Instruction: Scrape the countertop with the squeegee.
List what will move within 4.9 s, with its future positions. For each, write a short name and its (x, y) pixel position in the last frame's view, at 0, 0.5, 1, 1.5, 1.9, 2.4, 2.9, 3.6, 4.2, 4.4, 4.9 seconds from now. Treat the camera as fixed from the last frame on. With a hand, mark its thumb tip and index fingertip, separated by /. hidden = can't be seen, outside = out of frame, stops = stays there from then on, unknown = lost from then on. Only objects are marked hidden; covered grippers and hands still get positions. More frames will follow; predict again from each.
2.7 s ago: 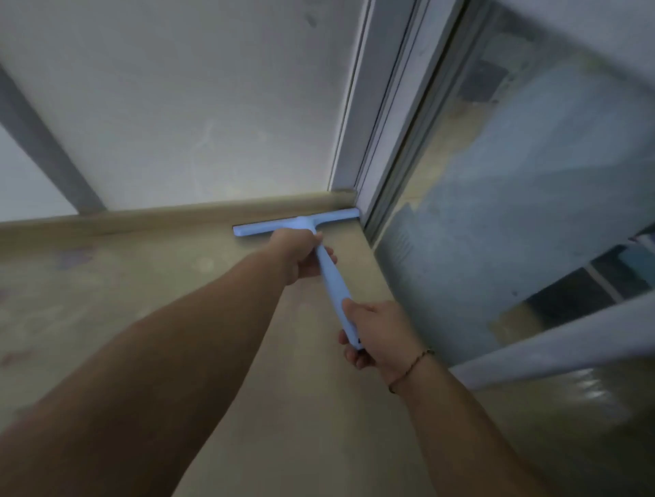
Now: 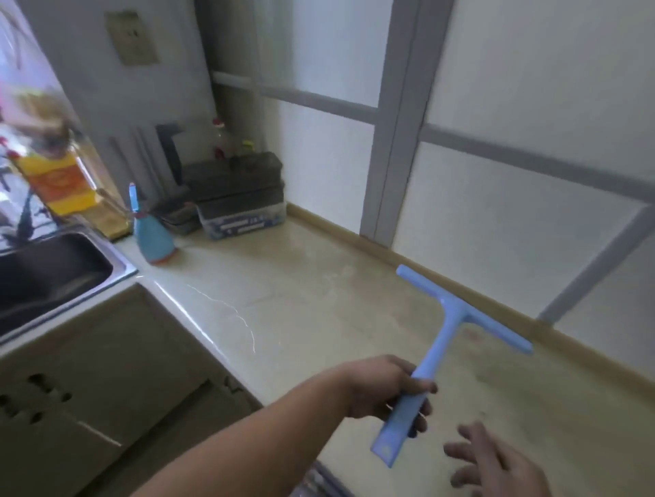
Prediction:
light blue squeegee: hidden (254, 250) (286, 226) (289, 237) (247, 247) (221, 262) (184, 276) (152, 290) (139, 290) (168, 268) (301, 242)

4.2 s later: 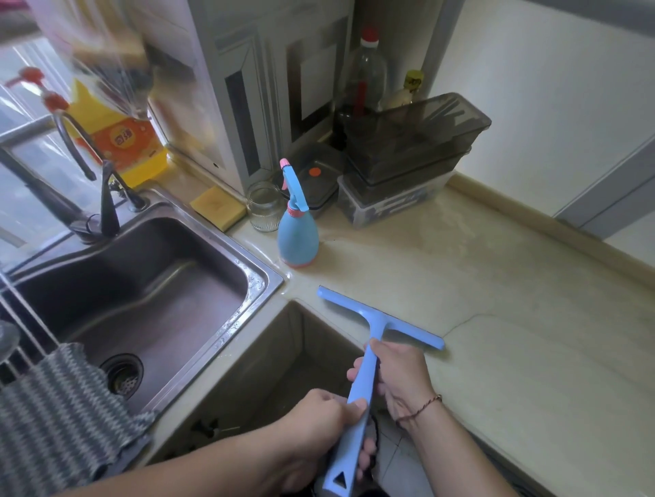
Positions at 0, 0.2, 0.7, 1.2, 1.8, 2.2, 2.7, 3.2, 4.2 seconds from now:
light blue squeegee: (372, 351) (412, 320) (551, 255) (561, 248) (531, 299) (512, 355) (501, 403) (502, 447) outside
left hand: (365, 402)/(363, 431) (412, 376)/(408, 397) (547, 290)/(550, 300) (559, 276)/(563, 288) (535, 337)/(535, 354) (506, 410)/(505, 427) (491, 475)/(485, 491) outside outside
right hand: (373, 341)/(362, 352) (411, 313)/(400, 321) (545, 248)/(535, 258) (548, 243)/(537, 254) (520, 289)/(510, 298) (504, 345)/(495, 352) (494, 392)/(482, 397) (492, 429)/(481, 439) outside/(634, 301)

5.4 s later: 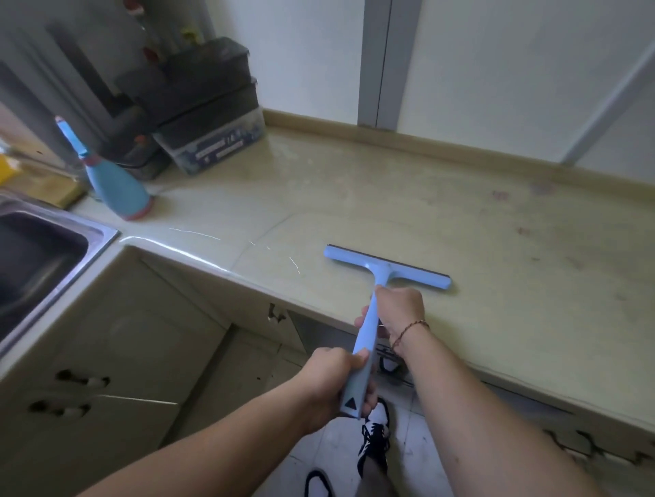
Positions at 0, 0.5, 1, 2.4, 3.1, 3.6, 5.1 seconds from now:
light blue squeegee: (377, 297) (381, 311) (512, 195) (494, 323) (499, 360) (602, 298) (644, 344)
left hand: (365, 356)/(368, 373) (373, 377)/(377, 396) (512, 233)/(520, 248) (498, 398)/(506, 416) (508, 457)/(515, 482) (633, 375)/(640, 392) outside
right hand: (378, 292)/(371, 301) (382, 302)/(373, 315) (505, 192)/(498, 204) (487, 318)/(478, 329) (496, 355)/(486, 369) (581, 287)/(579, 305) (620, 335)/(615, 352)

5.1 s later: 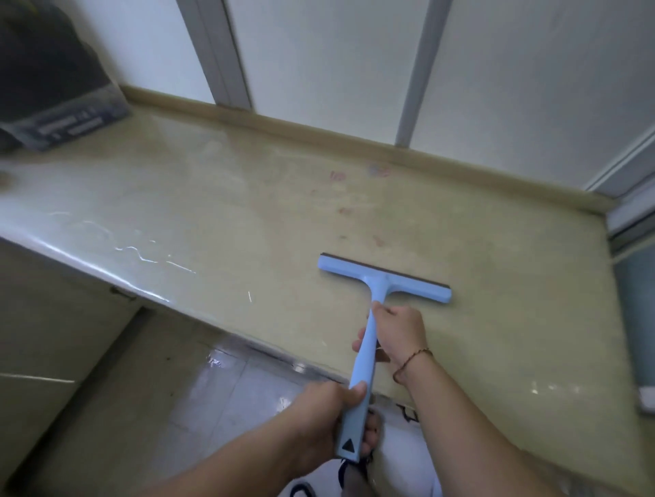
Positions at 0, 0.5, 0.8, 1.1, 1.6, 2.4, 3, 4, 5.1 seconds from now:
light blue squeegee: (374, 313) (364, 372) (366, 378) (398, 341) (526, 207) (502, 310) (504, 426) (574, 257) (575, 333)
left hand: (364, 391)/(370, 407) (355, 467)/(359, 488) (360, 485)/outside (406, 462)/(410, 461) (540, 244)/(539, 264) (521, 389)/(514, 411) outside (604, 310)/(605, 332) (614, 427)/(616, 448)
right hand: (372, 306)/(364, 321) (365, 357)/(356, 373) (365, 363)/(357, 384) (394, 340)/(385, 361) (523, 198)/(514, 213) (497, 301)/(491, 319) (501, 404)/(493, 428) (568, 249)/(556, 262) (574, 334)/(562, 348)

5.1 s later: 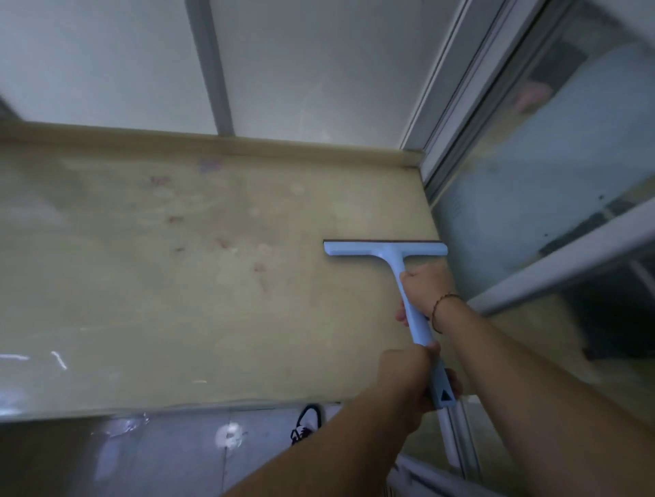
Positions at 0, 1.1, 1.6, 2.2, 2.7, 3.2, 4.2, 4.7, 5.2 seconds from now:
light blue squeegee: (403, 280) hidden hidden hidden outside outside outside outside (135, 180)

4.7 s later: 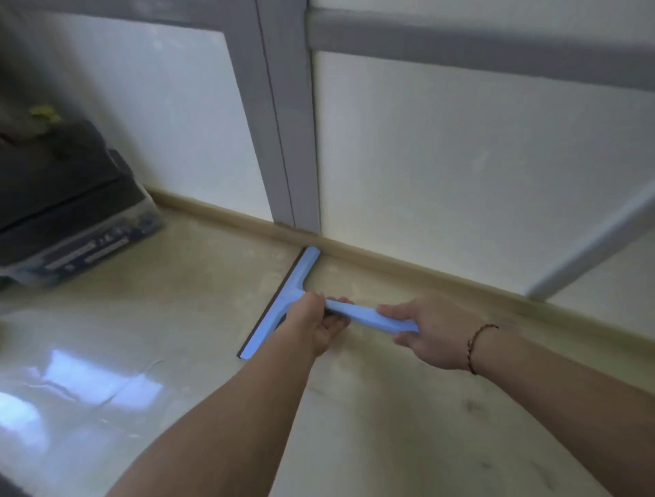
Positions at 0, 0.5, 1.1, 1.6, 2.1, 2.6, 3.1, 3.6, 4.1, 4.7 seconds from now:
light blue squeegee: (321, 303) (454, 357) (621, 422) outside outside outside outside outside outside outside
left hand: (324, 296)/(338, 299) (461, 347)/(478, 349) (630, 421)/(646, 421) outside outside outside outside outside outside outside
right hand: (390, 332)/(374, 303) (561, 417)/(534, 373) outside outside outside outside outside outside outside outside

